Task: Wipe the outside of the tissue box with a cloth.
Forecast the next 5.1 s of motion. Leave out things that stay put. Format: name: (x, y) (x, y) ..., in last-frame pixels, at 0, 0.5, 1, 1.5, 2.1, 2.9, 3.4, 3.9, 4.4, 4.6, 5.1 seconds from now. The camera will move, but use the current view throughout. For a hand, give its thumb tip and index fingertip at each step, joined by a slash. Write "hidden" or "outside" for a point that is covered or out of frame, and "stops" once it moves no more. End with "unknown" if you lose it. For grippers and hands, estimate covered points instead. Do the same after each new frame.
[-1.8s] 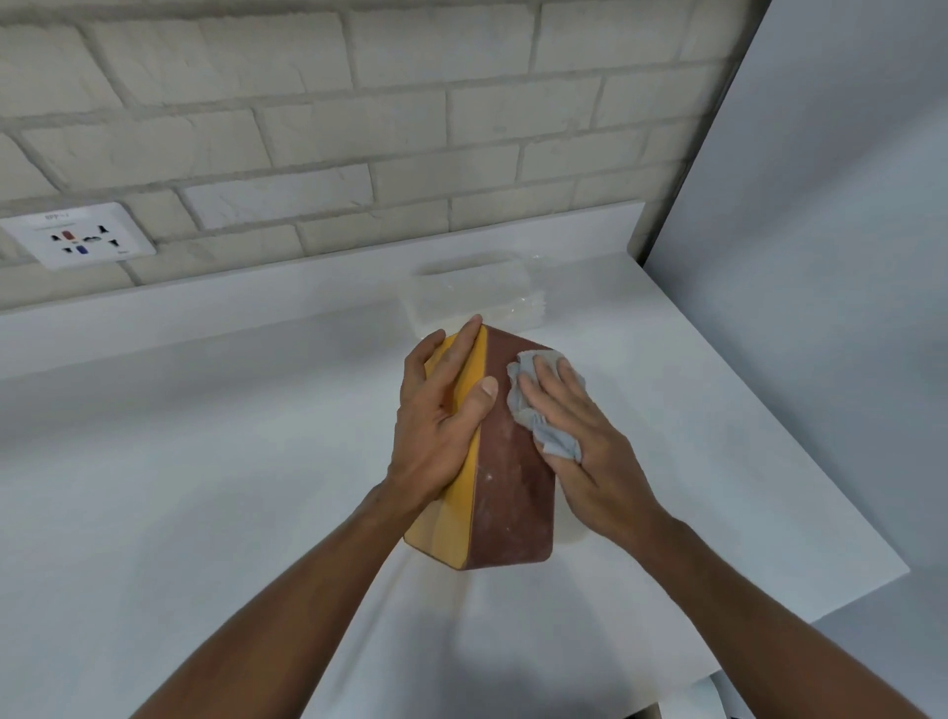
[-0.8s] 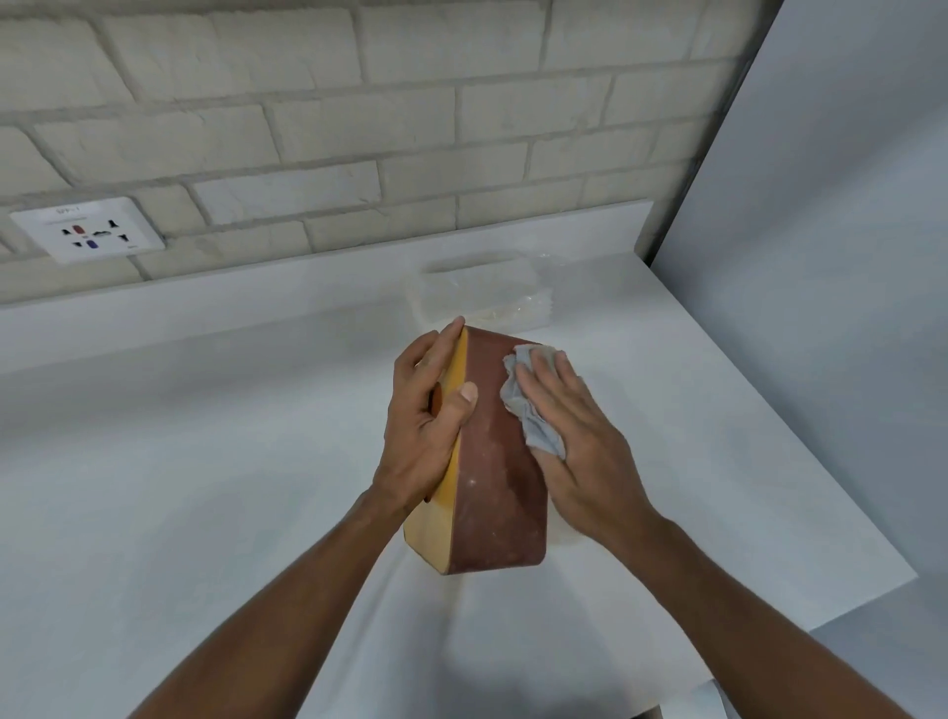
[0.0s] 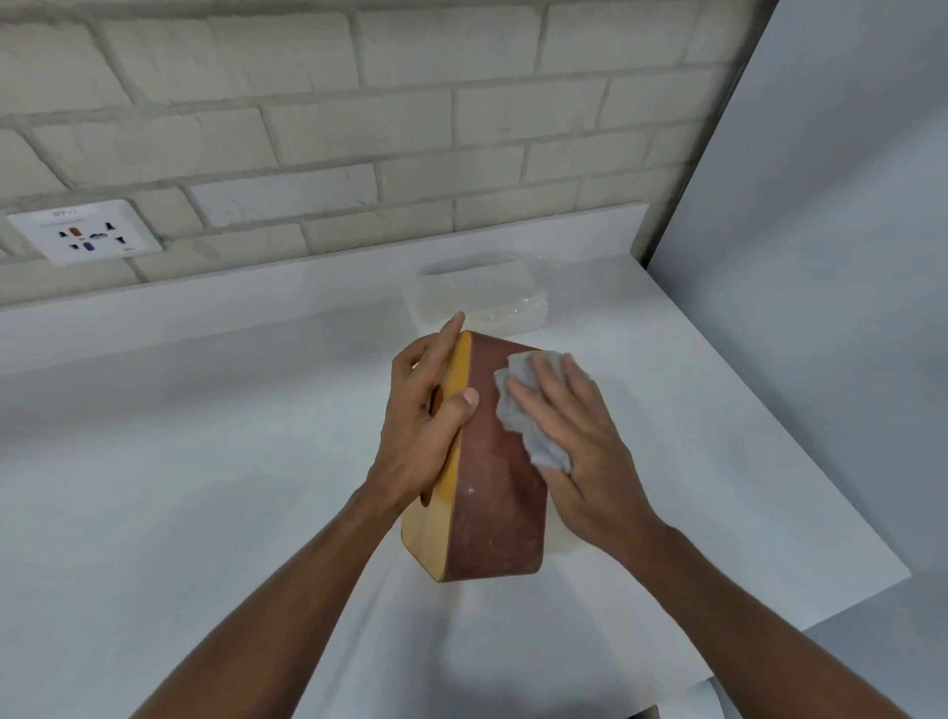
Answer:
gray cloth: (535, 405) (535, 399) (529, 429) (531, 398) (532, 421) (545, 415) (546, 429) (551, 426) (544, 456) (535, 419) (530, 434)
left hand: (469, 393)/(463, 320) (477, 340)/(471, 324) (485, 338)/(477, 331) (467, 342)/(465, 335) (499, 415)/(460, 327) (499, 416)/(468, 330) (499, 373)/(471, 322) (486, 367)/(467, 333) (478, 363)/(459, 333) (484, 360)/(465, 332) (472, 364)/(455, 337)
right hand: (531, 436)/(517, 378) (531, 421)/(523, 362) (509, 465)/(494, 400) (518, 426)/(510, 366) (526, 456)/(489, 409) (533, 449)/(514, 387) (540, 452)/(528, 397) (541, 437)/(527, 399) (538, 476)/(523, 422) (527, 436)/(522, 385) (525, 449)/(511, 405)

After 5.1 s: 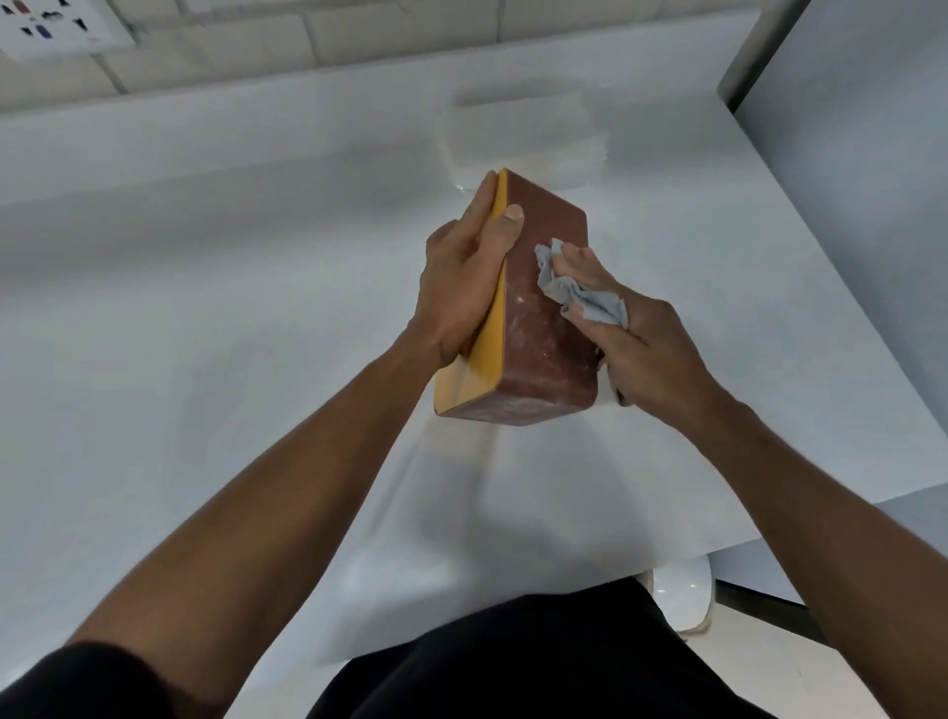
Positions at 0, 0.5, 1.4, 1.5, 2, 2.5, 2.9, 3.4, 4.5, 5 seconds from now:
brown tissue box with wooden lid: (518, 308) (525, 312) (530, 308) (525, 309) (529, 308) (526, 310) (533, 309) (531, 310) (542, 305) (533, 302)
gray cloth: (579, 292) (575, 284) (584, 280) (569, 305) (588, 306) (594, 291) (595, 292) (582, 280) (572, 218) (601, 338)
left hand: (516, 205)/(495, 174) (527, 203)/(504, 172) (534, 196)/(516, 167) (531, 201)/(513, 172) (532, 200)/(512, 170) (523, 203)/(508, 173) (537, 195)/(517, 165) (522, 192)/(514, 168) (566, 219)/(520, 165) (548, 206)/(511, 168)
right hand: (571, 309)/(559, 257) (564, 307)/(558, 249) (565, 305)/(554, 243) (554, 338)/(530, 278) (577, 332)/(556, 272) (584, 305)/(574, 245) (586, 310)/(579, 249) (560, 305)/(547, 244) (571, 234)/(561, 179) (600, 355)/(590, 285)

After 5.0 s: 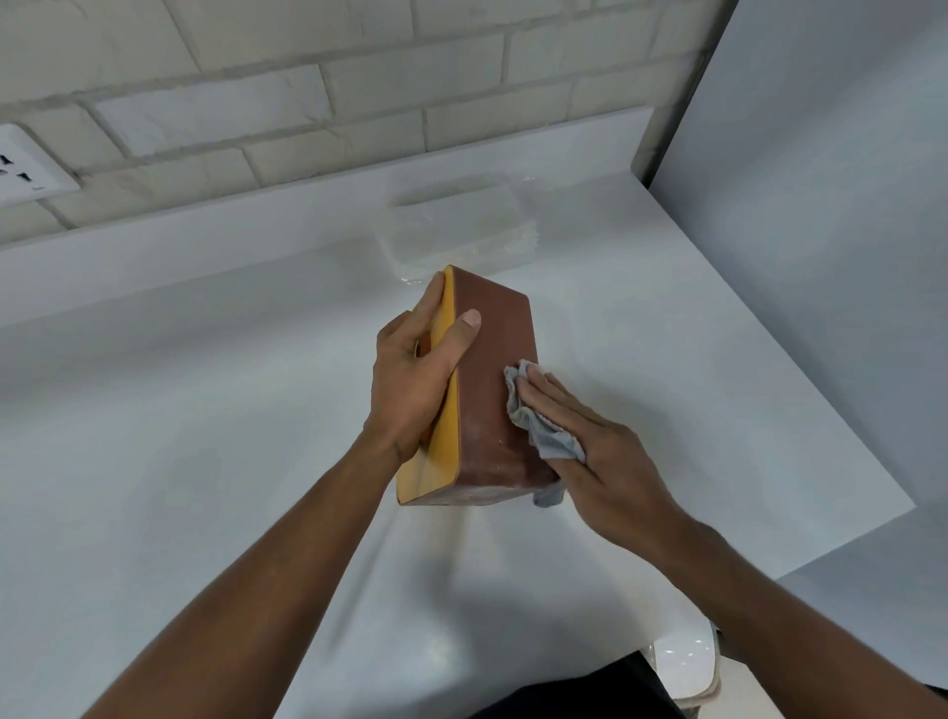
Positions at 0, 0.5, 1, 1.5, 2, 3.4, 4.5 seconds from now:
gray cloth: (542, 424) (518, 408) (521, 415) (524, 403) (514, 400) (519, 446) (616, 415)
left hand: (476, 309)/(442, 271) (480, 311)/(445, 268) (479, 310)/(446, 269) (465, 303)/(444, 269) (470, 318)/(440, 271) (455, 322)/(438, 281) (462, 326)/(440, 284)
right hand: (545, 439)/(525, 376) (513, 436)/(484, 378) (518, 442)/(491, 384) (524, 425)/(502, 366) (502, 427)/(476, 368) (508, 479)/(482, 415) (615, 383)/(592, 381)

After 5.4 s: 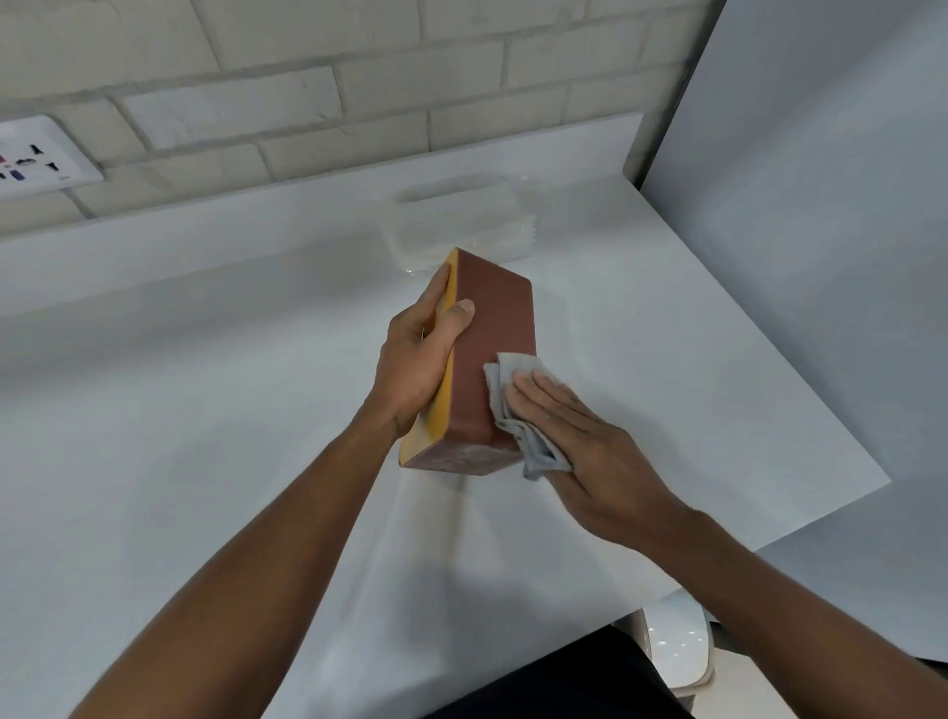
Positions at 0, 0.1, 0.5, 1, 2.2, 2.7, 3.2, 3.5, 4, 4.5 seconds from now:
brown tissue box with wooden lid: (471, 366) (471, 366) (468, 366) (468, 367) (510, 366) (515, 315) (514, 297) (514, 300) stops
gray cloth: (526, 412) (511, 399) (513, 399) (520, 426) (600, 327) (598, 245) (608, 270) (602, 263) (608, 261) (596, 256)
left hand: (473, 299)/(453, 261) (470, 302)/(454, 262) (469, 300)/(454, 261) (466, 301)/(449, 264) (443, 260)/(483, 334) (454, 230)/(427, 227) (564, 343)/(487, 176) (538, 318)/(458, 199) (532, 322)/(457, 211) (539, 319)/(457, 200)
right hand: (537, 446)/(517, 388) (497, 441)/(481, 381) (504, 437)/(488, 378) (521, 461)/(505, 403) (592, 310)/(561, 283) (582, 217)/(551, 231) (592, 243)/(576, 258) (591, 232)/(576, 249) (597, 224)/(575, 264) (573, 235)/(554, 220)

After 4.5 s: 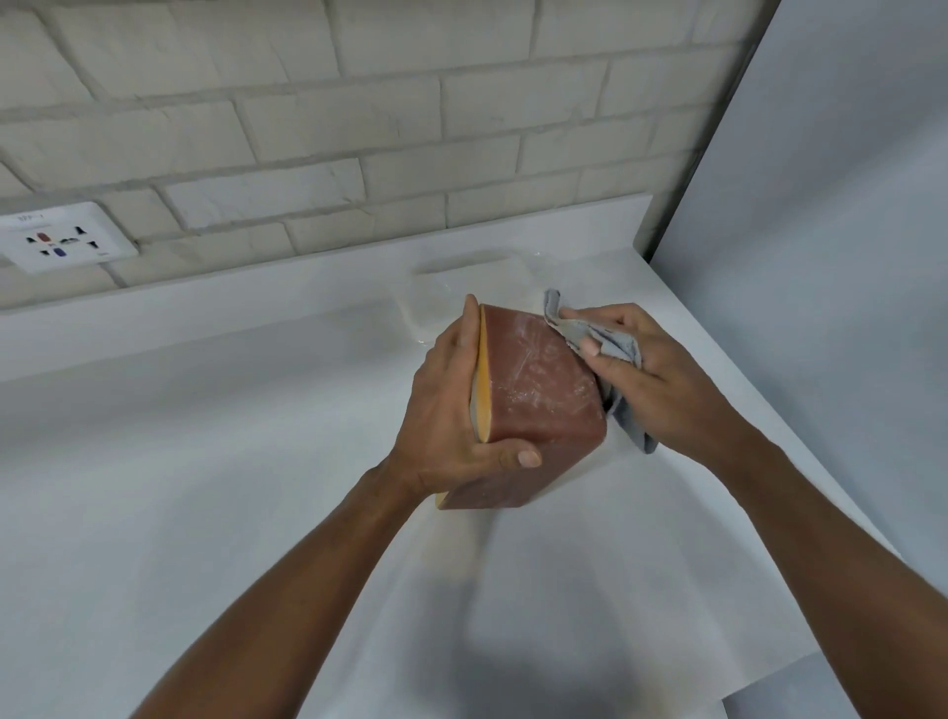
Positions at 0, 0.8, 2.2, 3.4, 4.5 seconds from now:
brown tissue box with wooden lid: (521, 406) (520, 401) (537, 417) stops
gray cloth: (607, 359) (592, 349) (617, 363) (586, 354) (592, 358)
left hand: (550, 430)/(471, 293) (551, 426)/(483, 290) (573, 458)/(512, 299) (587, 428)/(512, 293) (568, 456)/(524, 298)
right hand: (584, 336)/(566, 322) (571, 334)/(545, 297) (594, 329)/(567, 335) (576, 378)/(549, 331) (560, 395)/(532, 344)

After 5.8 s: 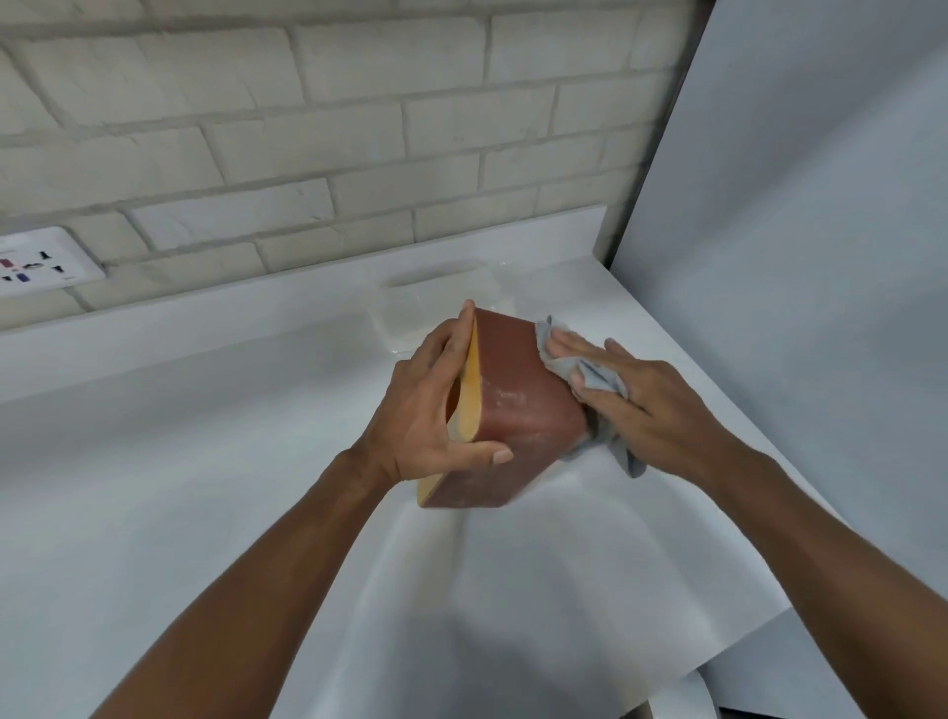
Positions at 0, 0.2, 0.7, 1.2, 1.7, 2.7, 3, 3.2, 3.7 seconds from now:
gray cloth: (591, 383) (554, 385) (540, 374) (543, 382) (557, 387) (530, 400) (546, 390) (545, 413) (553, 417)
left hand: (515, 442)/(464, 298) (512, 437)/(458, 299) (513, 443)/(459, 303) (501, 445)/(444, 302) (519, 439)/(461, 295) (507, 435)/(457, 297) (518, 435)/(466, 298) (510, 437)/(464, 298) (503, 442)/(447, 301)
right hand: (573, 374)/(547, 336) (552, 416)/(522, 370) (532, 411)/(496, 365) (544, 413)/(501, 369) (561, 398)/(522, 362) (513, 446)/(478, 397) (529, 421)/(504, 373) (536, 451)/(506, 398) (559, 448)/(524, 401)

